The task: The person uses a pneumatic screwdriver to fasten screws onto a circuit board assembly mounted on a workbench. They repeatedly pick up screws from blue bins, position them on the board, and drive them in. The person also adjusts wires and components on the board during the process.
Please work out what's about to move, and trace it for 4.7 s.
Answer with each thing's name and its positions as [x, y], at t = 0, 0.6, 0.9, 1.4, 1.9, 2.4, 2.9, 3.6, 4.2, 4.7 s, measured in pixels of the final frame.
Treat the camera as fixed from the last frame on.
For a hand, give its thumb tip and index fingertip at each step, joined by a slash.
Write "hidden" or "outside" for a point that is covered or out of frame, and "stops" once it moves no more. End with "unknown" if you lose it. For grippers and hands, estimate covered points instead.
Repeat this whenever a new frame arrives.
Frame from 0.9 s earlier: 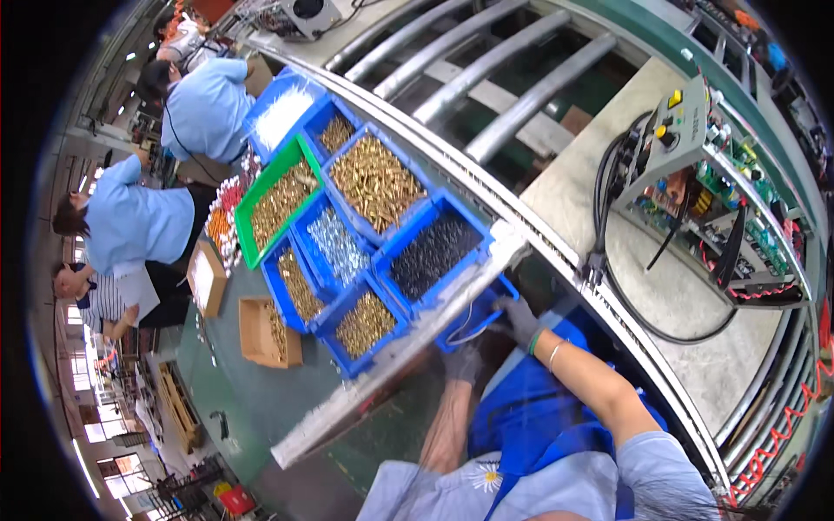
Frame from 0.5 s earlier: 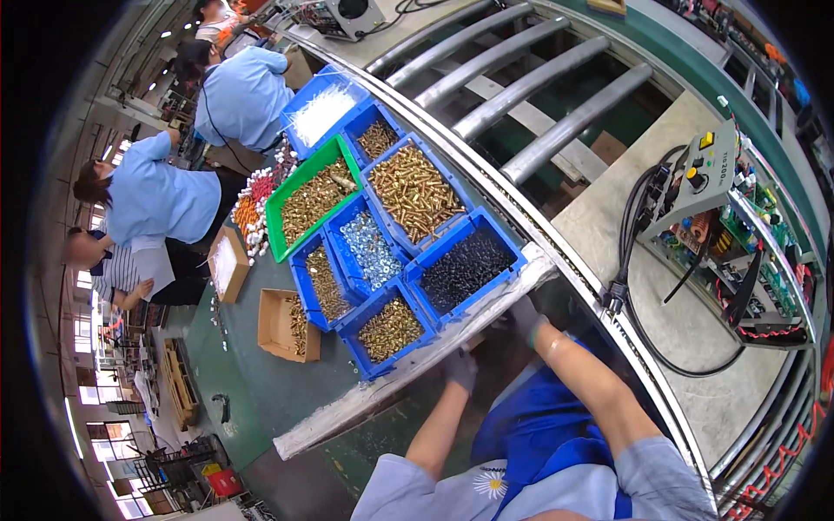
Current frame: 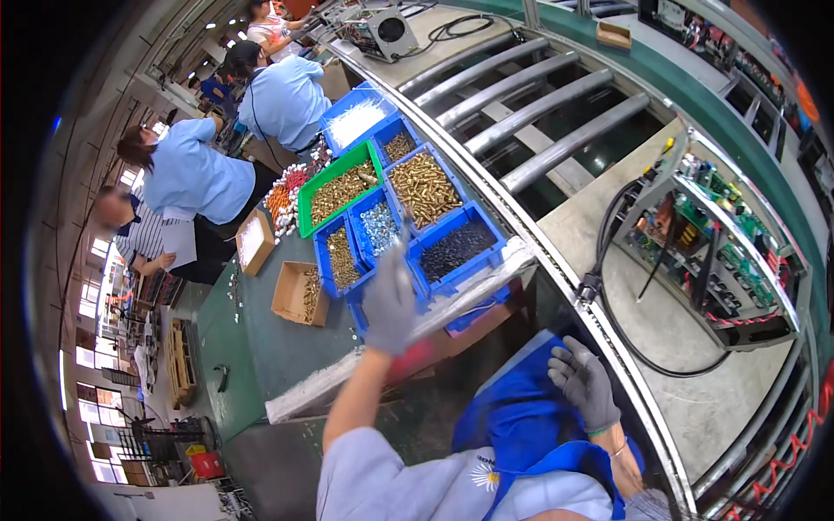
slim silver metal tool: [403, 238] [400, 214] [420, 190] [405, 207] [390, 224] [375, 242] stops
left hand: [400, 274]/[396, 251] [424, 246]/[403, 217] [435, 223]/[420, 191] [382, 227]/[374, 210] [386, 214]/[380, 211] [387, 216]/[382, 213] [370, 196]/[366, 198] [360, 220]/[361, 219] [347, 195]/[342, 183] [385, 232]/[385, 224]
right hand: [586, 352]/[568, 340] [659, 396]/[642, 374] [713, 406]/[707, 374] [662, 354]/[648, 335] [617, 323]/[601, 308] [717, 333]/[732, 306] [742, 239]/[748, 218] [745, 243]/[750, 221] [742, 243]/[748, 220] [732, 238]/[739, 216]

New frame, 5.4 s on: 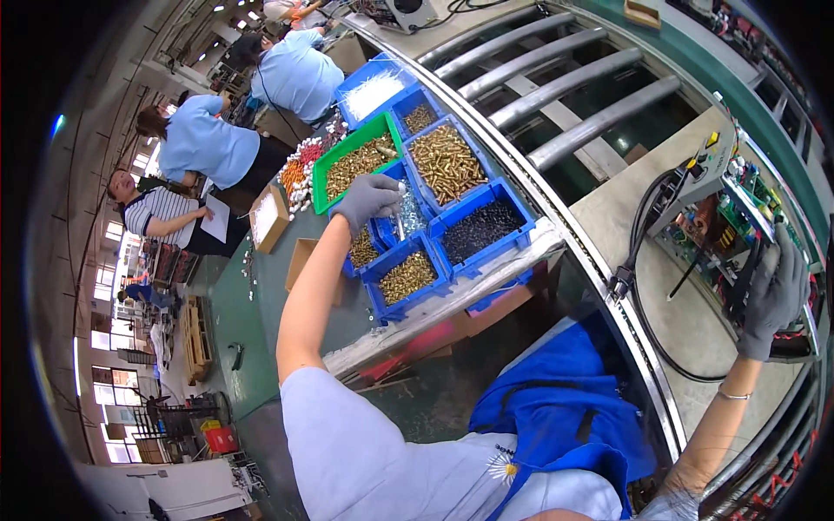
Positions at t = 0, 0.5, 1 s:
left hand: [400, 194]/[400, 191] [393, 192]/[393, 178] [399, 195]/[393, 154]

